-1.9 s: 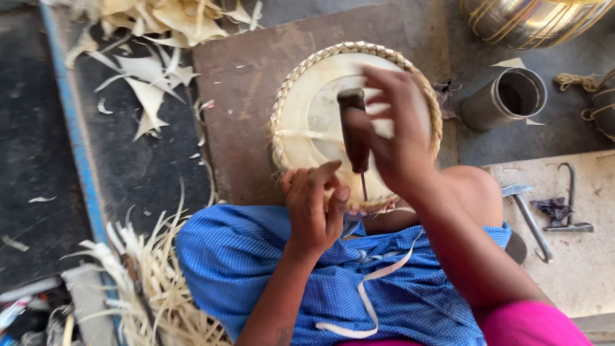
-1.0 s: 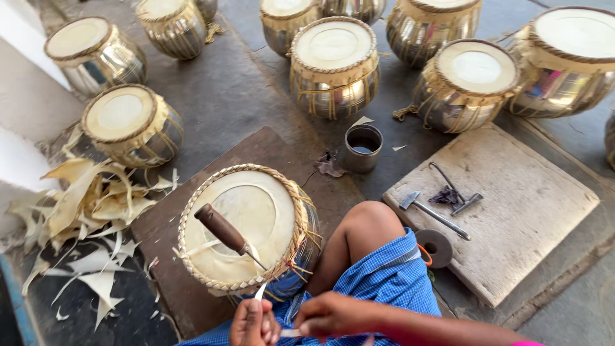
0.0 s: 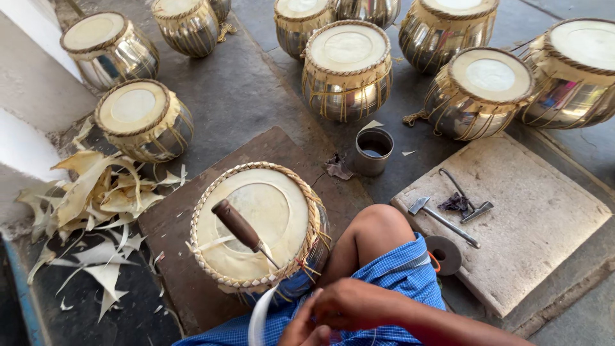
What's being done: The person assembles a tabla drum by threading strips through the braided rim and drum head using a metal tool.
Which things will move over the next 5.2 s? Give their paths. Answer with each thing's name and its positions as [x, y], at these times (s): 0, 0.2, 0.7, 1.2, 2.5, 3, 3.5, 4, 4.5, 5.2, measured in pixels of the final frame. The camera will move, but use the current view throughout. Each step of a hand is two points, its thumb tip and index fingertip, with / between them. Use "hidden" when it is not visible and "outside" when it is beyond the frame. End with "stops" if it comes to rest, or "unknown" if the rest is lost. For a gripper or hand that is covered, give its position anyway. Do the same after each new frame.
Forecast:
awl with wooden handle: [242, 230] [242, 230] [242, 230] [242, 230] [242, 230] [242, 230] [242, 230] [264, 221] [242, 209] outside
long pale rawhide strip: [258, 322] [280, 325] [253, 338] [255, 341] outside [327, 318] [339, 337] [331, 291] [317, 287] [309, 301]
tabla drum with braided rim: [258, 231] [258, 231] [258, 231] [258, 231] [258, 231] [258, 231] [258, 231] [260, 224] [257, 221] [244, 229]
left hand: [318, 324]/[315, 298] [322, 328]/[324, 309] [322, 326]/[328, 308] [317, 316]/[321, 298] [291, 290]/[291, 286] [292, 281]/[293, 282] [286, 278]/[292, 279] [289, 279]/[282, 283] [292, 281]/[294, 263] [291, 285]/[253, 268]
right hand: [332, 318]/[327, 315] [329, 305]/[328, 298] [319, 317]/[316, 310] [322, 311]/[316, 305] [308, 274]/[300, 267] [306, 275]/[300, 268] [263, 243]/[260, 232] [238, 194]/[234, 182] [233, 191]/[236, 172] [343, 337]/[323, 331]

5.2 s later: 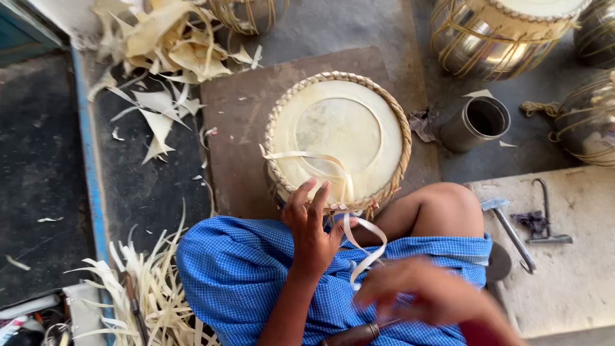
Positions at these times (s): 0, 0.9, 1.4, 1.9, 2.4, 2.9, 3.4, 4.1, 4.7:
long pale rawhide strip: [377, 245] [360, 247] [346, 229] [354, 237] [346, 210] [418, 260] [465, 187] [428, 235] [375, 250]
tabla drum with braided rim: [338, 144] [350, 146] [350, 146] [350, 146] [350, 146] [350, 146] [350, 146] [355, 147] [348, 150]
left hand: [358, 221]/[330, 188] [346, 223]/[351, 229] [354, 260]/[353, 252] [359, 279]/[366, 270] [346, 215]/[352, 222] [351, 212]/[345, 226] [352, 209]/[341, 222] [359, 212]/[339, 214] [361, 216]/[345, 208]
right hand: [403, 294]/[383, 279] [393, 142]/[394, 139] [395, 161]/[397, 151] [358, 189]/[363, 178] [365, 182]/[364, 175] [360, 194]/[354, 189] [359, 203]/[363, 195] [371, 183]/[369, 181] [359, 188]/[363, 185]

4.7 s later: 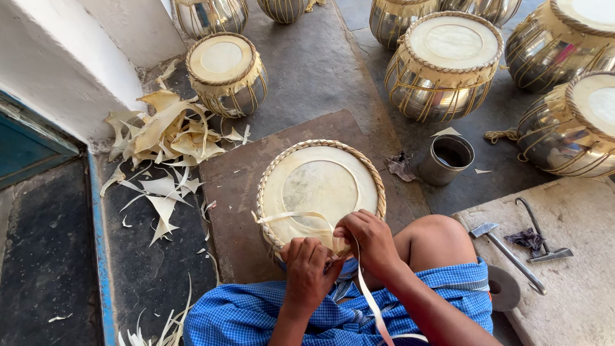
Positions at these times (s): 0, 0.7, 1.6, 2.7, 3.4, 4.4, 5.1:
awl with wooden handle: hidden hidden [499, 166] [386, 173] [358, 194] [442, 270] [396, 266]
long pale rawhide strip: [367, 293] [392, 253] [446, 205] [369, 193] stops
tabla drum with braided rim: [321, 203] [320, 205] [320, 202] [316, 194] [315, 188] [317, 185] [310, 189]
left hand: [345, 260]/[329, 255] [349, 261]/[344, 248] [350, 262]/[346, 245] [351, 264]/[340, 240] [352, 263]/[342, 251] [346, 261]/[341, 258] [350, 254]/[340, 250]
right hand: [338, 235]/[342, 232] [381, 300]/[372, 299] [488, 178]/[501, 162] [441, 171]/[444, 145] [416, 186]/[402, 197] [509, 299]/[457, 276] [443, 307]/[418, 276]

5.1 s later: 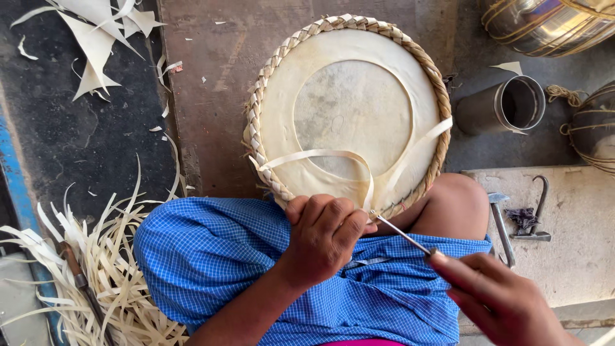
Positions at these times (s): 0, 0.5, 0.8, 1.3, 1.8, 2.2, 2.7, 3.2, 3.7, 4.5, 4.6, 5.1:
awl with wooden handle: [434, 258] [408, 271] [392, 254] [383, 258] [386, 287] [408, 298] [414, 304] [416, 312] [402, 300] [376, 259] [375, 260] [371, 261]
short pale rawhide strip: [327, 153] [327, 153] [327, 153] [396, 135] [380, 239] [394, 236] [385, 244] [390, 247] [383, 236] [358, 173] [357, 174] [367, 177]
tabla drum with braided rim: [349, 120] [346, 137] [368, 151] [365, 157] [365, 157] [365, 157] [365, 157] [365, 157] [365, 157] [345, 150] stops
left hand: [375, 223]/[364, 217] [374, 222]/[364, 213] [385, 231]/[378, 216] [395, 180]/[382, 176] [386, 241]/[399, 243] [432, 290]/[422, 270] [436, 294]/[425, 275] [444, 307]/[425, 292] [426, 287]/[411, 291] [356, 210]/[346, 208] [359, 210]/[348, 209] [369, 214]/[360, 208]
right hand: [454, 294]/[441, 257] [415, 292]/[409, 246] [391, 269]/[379, 231] [388, 278]/[366, 240] [389, 256]/[372, 256] [416, 275]/[405, 267] [413, 286]/[408, 279] [421, 285]/[425, 283] [413, 275]/[415, 277] [366, 279]/[362, 239] [366, 280]/[361, 240] [363, 277]/[350, 241]

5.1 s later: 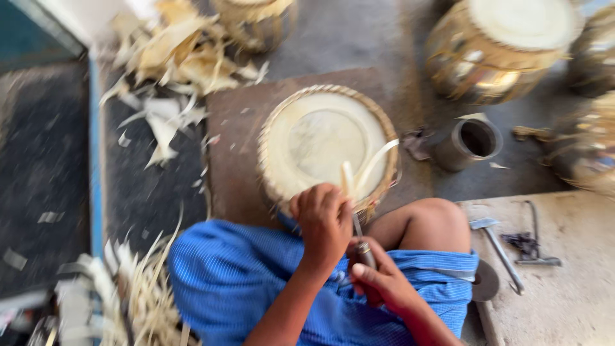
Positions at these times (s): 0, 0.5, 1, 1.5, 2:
awl with wooden handle: [364, 254] [386, 274] [413, 298] [445, 328] hidden
short pale rawhide strip: [347, 175] [349, 176] [350, 193] [387, 264] [364, 259]
tabla drum with braided rim: [329, 154] [329, 154] [334, 163] stops
left hand: [350, 201]/[342, 196] [349, 209]/[343, 205] [350, 221]/[346, 215] [348, 225]/[341, 225] [345, 244]/[341, 220]
right hand: [356, 264]/[348, 240] [400, 292]/[401, 267] [353, 229]/[348, 245] [415, 286]/[418, 293] [364, 244]/[358, 262]

